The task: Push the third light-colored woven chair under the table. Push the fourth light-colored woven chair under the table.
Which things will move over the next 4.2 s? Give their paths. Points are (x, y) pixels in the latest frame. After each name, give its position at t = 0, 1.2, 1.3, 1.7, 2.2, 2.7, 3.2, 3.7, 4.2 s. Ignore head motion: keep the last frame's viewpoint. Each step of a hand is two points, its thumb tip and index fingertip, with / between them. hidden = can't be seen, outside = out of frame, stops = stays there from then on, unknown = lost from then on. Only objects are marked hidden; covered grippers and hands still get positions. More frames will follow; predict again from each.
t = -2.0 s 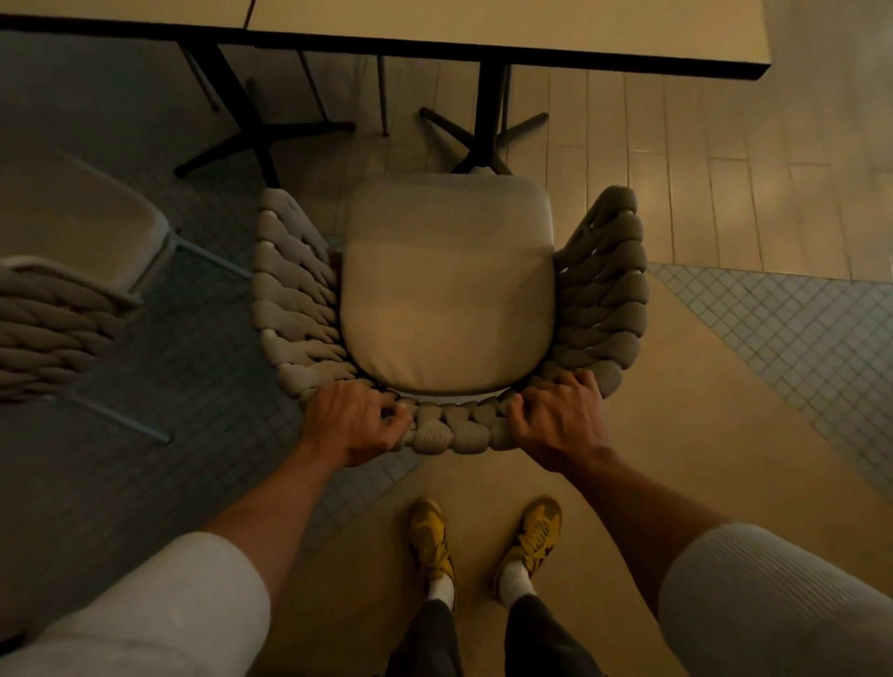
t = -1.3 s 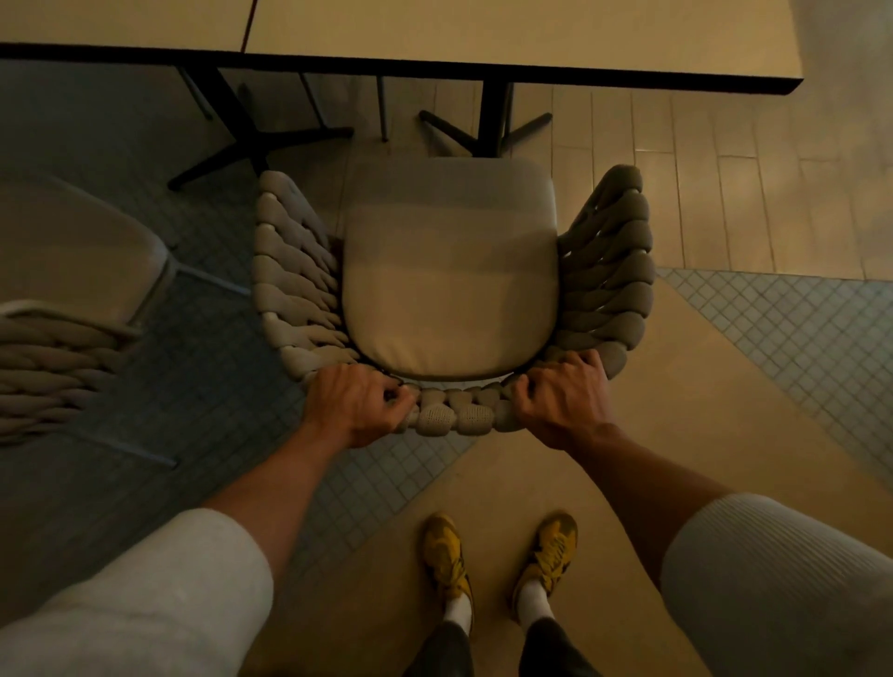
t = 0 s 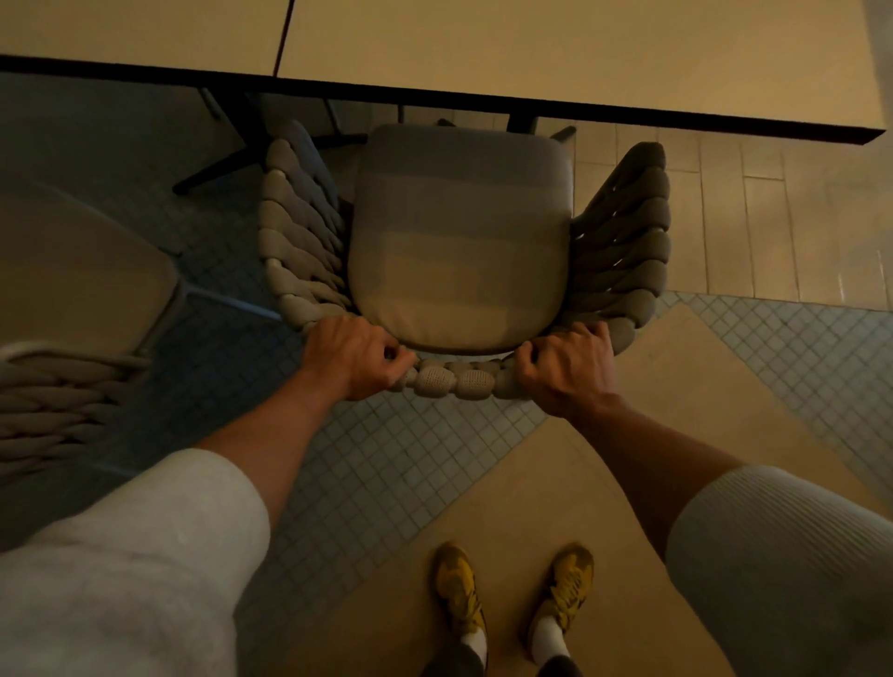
light woven chair with seat cushion: (460, 260) (458, 236) (365, 292) stops
light woven chair with seat cushion: (70, 321) (70, 321) (70, 321) (70, 321) (70, 321) (70, 321) (70, 321) (70, 321) (82, 334)
left hand: (406, 348)/(378, 367) (273, 515)/(218, 478) (200, 572)/(100, 539) outside outside outside outside outside outside
right hand: (528, 344)/(545, 378) (357, 427)/(367, 383) (280, 460)/(287, 382) outside outside outside outside outside outside

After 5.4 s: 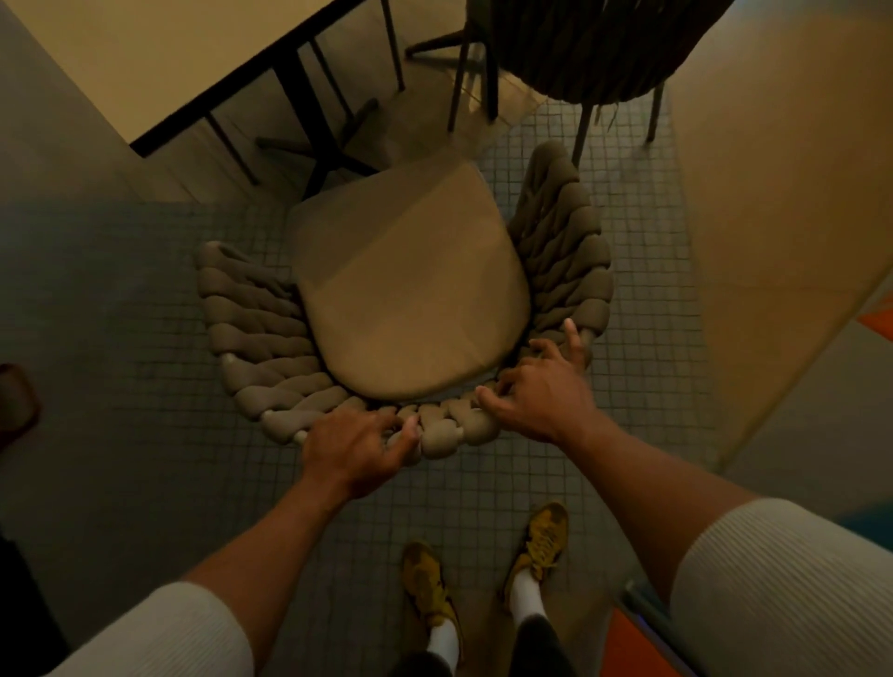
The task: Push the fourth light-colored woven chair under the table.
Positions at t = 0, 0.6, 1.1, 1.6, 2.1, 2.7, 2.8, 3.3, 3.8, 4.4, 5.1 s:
light woven chair with seat cushion: (410, 296) (410, 296) (413, 298) (416, 298) (418, 297) (437, 254) (441, 246) (452, 224) (463, 208) (471, 205) (458, 187)
left hand: (413, 420)/(403, 416) (412, 414)/(401, 414) (410, 411)/(396, 416) (404, 407)/(390, 426) (396, 407)/(383, 427) (429, 338)/(417, 363) (446, 329)/(434, 357) (501, 288)/(489, 318) (518, 262)/(510, 291) (525, 260)/(522, 294) (509, 228)/(506, 262)
right hand: (480, 384)/(503, 397) (488, 380)/(504, 392) (491, 379)/(508, 395) (496, 376)/(513, 395) (501, 372)/(521, 384) (534, 298)/(548, 314) (548, 282)/(558, 299) (582, 232)/(586, 245) (591, 203)/(607, 216) (605, 188)/(612, 210) (574, 148)/(602, 174)

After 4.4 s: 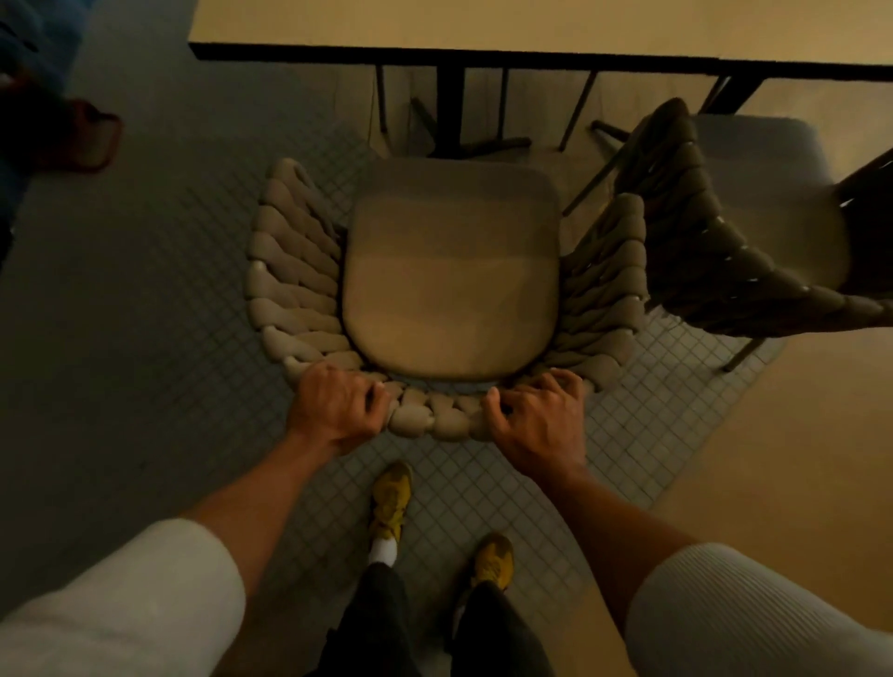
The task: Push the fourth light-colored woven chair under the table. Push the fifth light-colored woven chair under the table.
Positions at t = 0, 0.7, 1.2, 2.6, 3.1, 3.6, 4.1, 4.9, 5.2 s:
light woven chair with seat cushion: (767, 221) (767, 221) (767, 221) (767, 221) (767, 221) (768, 217) (739, 238) (714, 254) (725, 259)
light woven chair with seat cushion: (451, 293) (455, 271) (454, 240) (445, 228) stops
left hand: (377, 383)/(355, 406) (393, 346)/(373, 368) (388, 298)/(368, 322) (587, 337)/(559, 318) outside/(857, 261) (865, 160)/(813, 173) (793, 174)/(722, 176) (711, 209)/(665, 186) (726, 219)/(686, 196)
right hand: (497, 388)/(501, 410) (515, 330)/(526, 372) (507, 279)/(517, 324) (728, 354)/(711, 352) outside outside outside outside outside

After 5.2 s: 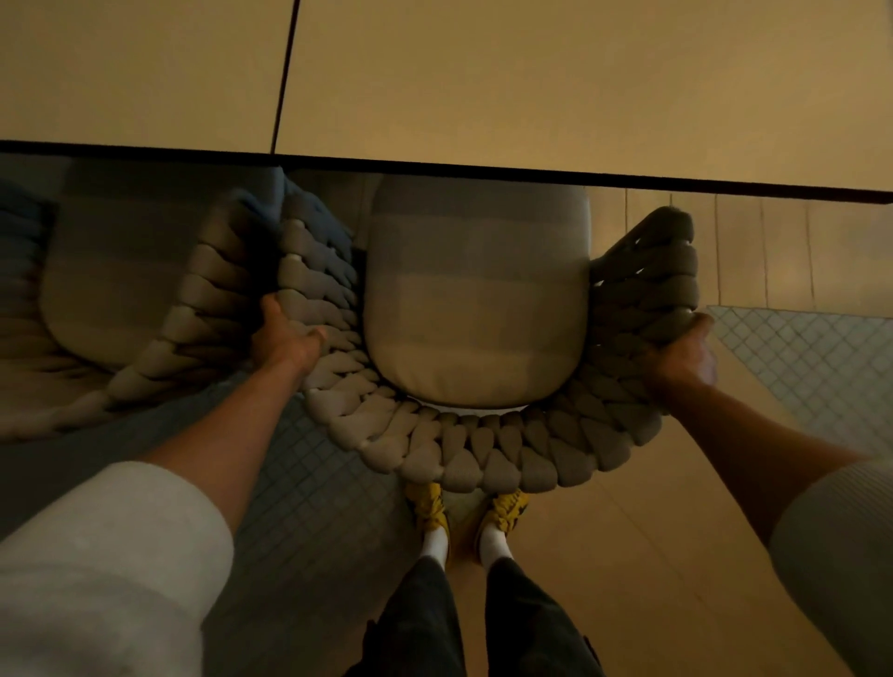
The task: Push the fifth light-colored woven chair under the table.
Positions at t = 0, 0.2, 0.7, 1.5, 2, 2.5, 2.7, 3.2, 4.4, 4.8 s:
light woven chair with seat cushion: (480, 321) (492, 334) (505, 357) (514, 349) (513, 351) (516, 349) (515, 348) (509, 348) (506, 339) (507, 336)
left hand: (324, 330)/(282, 302) (341, 342)/(298, 312) (361, 368)/(314, 329) (384, 364)/(346, 330) (383, 367)/(343, 334) (394, 374)/(339, 331) (381, 375)/(337, 330) (370, 376)/(331, 334) (373, 359)/(329, 314) (368, 353)/(325, 309)
right hand: (639, 344)/(686, 323) (660, 366)/(704, 349) (689, 395)/(736, 370) (713, 387)/(753, 359) (714, 381)/(750, 353) (711, 383)/(752, 358) (714, 382)/(751, 355) (710, 380)/(742, 354) (697, 373)/(734, 348) (692, 371)/(730, 348)

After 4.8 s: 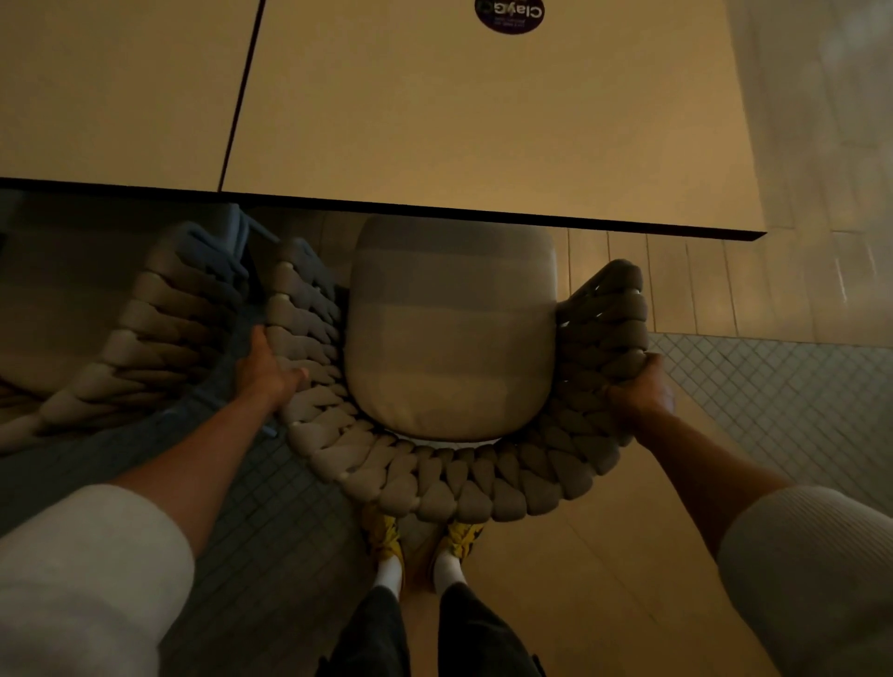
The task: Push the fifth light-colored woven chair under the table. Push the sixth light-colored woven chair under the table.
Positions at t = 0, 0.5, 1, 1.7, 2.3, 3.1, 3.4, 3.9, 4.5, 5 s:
light woven chair with seat cushion: (453, 360) (460, 357) (428, 343) stops
light woven chair with seat cushion: (112, 324) (112, 324) (112, 324) (112, 324) (107, 313) (163, 320) (157, 324) (154, 345) (161, 352) (156, 355)
left hand: (310, 375)/(269, 333) (322, 374)/(269, 349) (113, 469)/(86, 477) outside outside outside outside outside outside outside
right hand: (603, 386)/(635, 365) (537, 374)/(580, 333) (313, 402)/(376, 361) outside/(107, 371) outside/(81, 335) (79, 345)/(141, 320) (58, 354)/(133, 322) (100, 376)/(159, 345) (103, 376)/(164, 354) (102, 374)/(165, 351)

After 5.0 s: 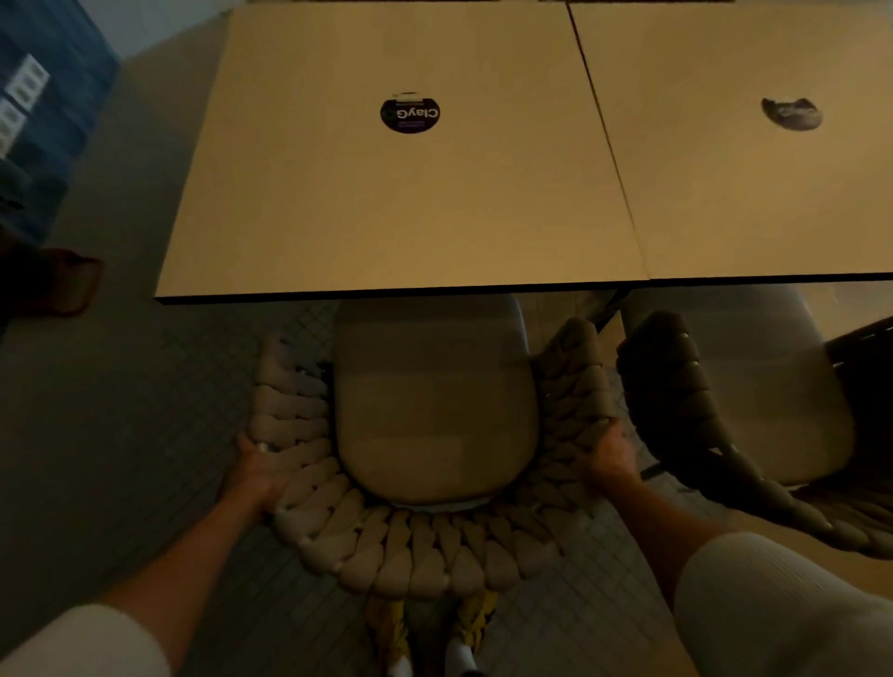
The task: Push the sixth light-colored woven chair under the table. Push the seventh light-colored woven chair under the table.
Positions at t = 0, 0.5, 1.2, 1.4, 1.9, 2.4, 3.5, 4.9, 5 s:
light woven chair with seat cushion: (435, 430) (440, 428) (440, 432) (437, 432) (436, 428) (431, 427) (428, 426) (199, 472) (199, 472)
left hand: (314, 460)/(253, 437) (294, 464)/(251, 430) (285, 468)/(250, 427) (283, 469)/(248, 428) (281, 463)/(248, 424) (284, 458)/(243, 420) (299, 502)/(251, 455) outside outside
right hand: (576, 448)/(614, 422) (572, 451)/(615, 426) (570, 460)/(618, 433) (568, 465)/(614, 439) (564, 454)/(610, 425) (566, 456)/(610, 428) (536, 489)/(593, 446) outside/(27, 323) outside/(36, 293)

